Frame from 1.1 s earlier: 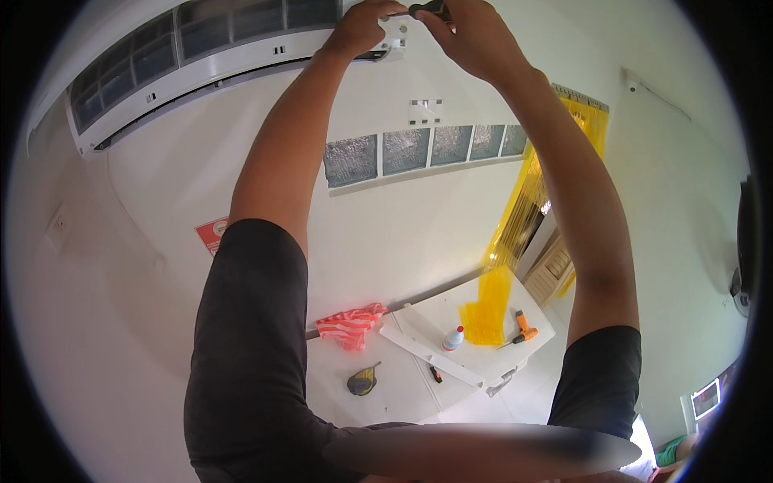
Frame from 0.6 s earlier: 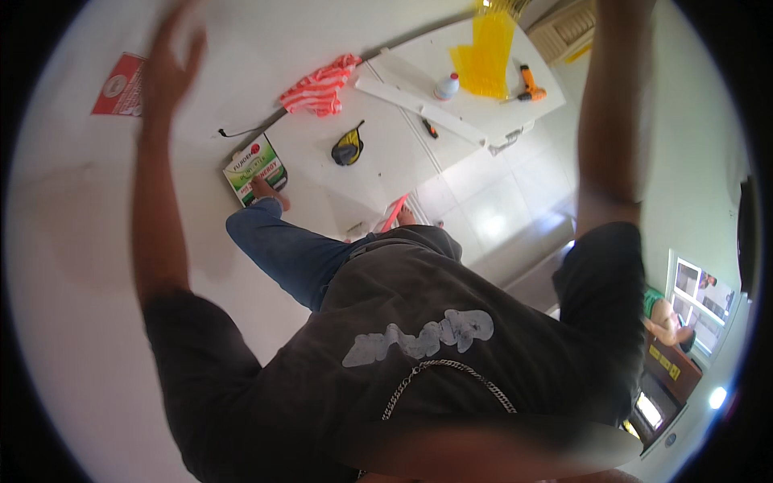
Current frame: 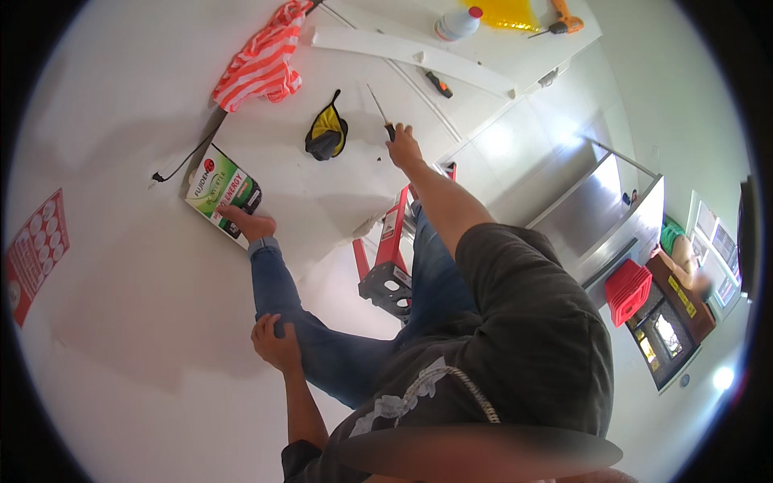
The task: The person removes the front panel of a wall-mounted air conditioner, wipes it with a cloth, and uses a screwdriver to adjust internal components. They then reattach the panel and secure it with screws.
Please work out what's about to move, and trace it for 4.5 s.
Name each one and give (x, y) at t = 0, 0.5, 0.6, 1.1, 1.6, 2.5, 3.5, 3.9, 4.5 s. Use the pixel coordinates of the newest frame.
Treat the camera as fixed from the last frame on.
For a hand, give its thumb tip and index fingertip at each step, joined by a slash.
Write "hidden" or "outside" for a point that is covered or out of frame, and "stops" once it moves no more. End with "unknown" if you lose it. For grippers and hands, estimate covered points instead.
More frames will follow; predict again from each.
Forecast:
long white air conditioner louver flap: (419, 54) (419, 54) (419, 54) (405, 55) (374, 31) hidden hidden hidden hidden
left hand: (283, 326)/(277, 319) (275, 336)/(269, 327) (270, 335)/(264, 327) (272, 318)/(267, 313) (267, 294)/(260, 292) (104, 408)/(93, 394) unknown
right hand: (388, 142)/(398, 130) (407, 85)/(425, 67) (425, 78)/(440, 51) (424, 75)/(437, 50) (393, 162)/(423, 100) unknown

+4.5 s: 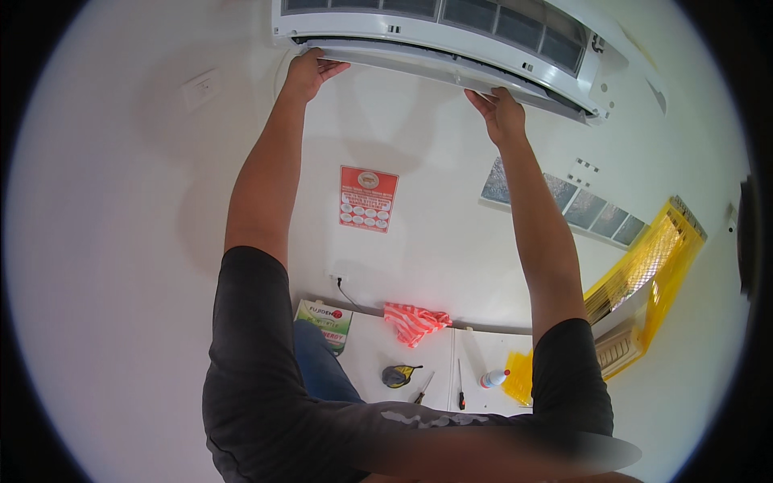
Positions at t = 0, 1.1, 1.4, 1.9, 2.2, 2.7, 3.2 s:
long white air conditioner louver flap: (444, 71) (453, 69) (449, 64) (455, 64) (456, 64) stops
left hand: (323, 50)/(330, 51) (414, 58)/(422, 62) (430, 60)/(441, 59) (448, 53)/(452, 55) (448, 54)/(452, 54) (449, 52)/(446, 53) (448, 52)/(453, 54)
right hand: (495, 88)/(488, 84) (475, 87)/(471, 75) (460, 77)/(458, 60) (461, 79)/(462, 62) (461, 78)/(464, 61) (461, 89)/(460, 70) (466, 84)/(466, 67)

